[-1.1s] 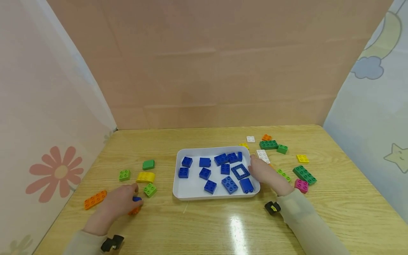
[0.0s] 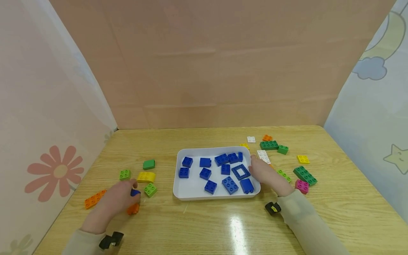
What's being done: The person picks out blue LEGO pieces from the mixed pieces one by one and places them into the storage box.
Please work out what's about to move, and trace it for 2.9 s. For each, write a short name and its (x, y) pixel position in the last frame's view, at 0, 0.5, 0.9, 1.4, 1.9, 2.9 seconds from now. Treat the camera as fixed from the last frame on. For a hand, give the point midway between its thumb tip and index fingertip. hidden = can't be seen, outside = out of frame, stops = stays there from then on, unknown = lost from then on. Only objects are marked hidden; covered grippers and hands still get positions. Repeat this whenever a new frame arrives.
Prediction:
small blue LEGO brick: (135, 193) (137, 183) (149, 175) (168, 170) (181, 175) hidden
left hand: (139, 196) (141, 186) (153, 179) (172, 174) (185, 180) unknown

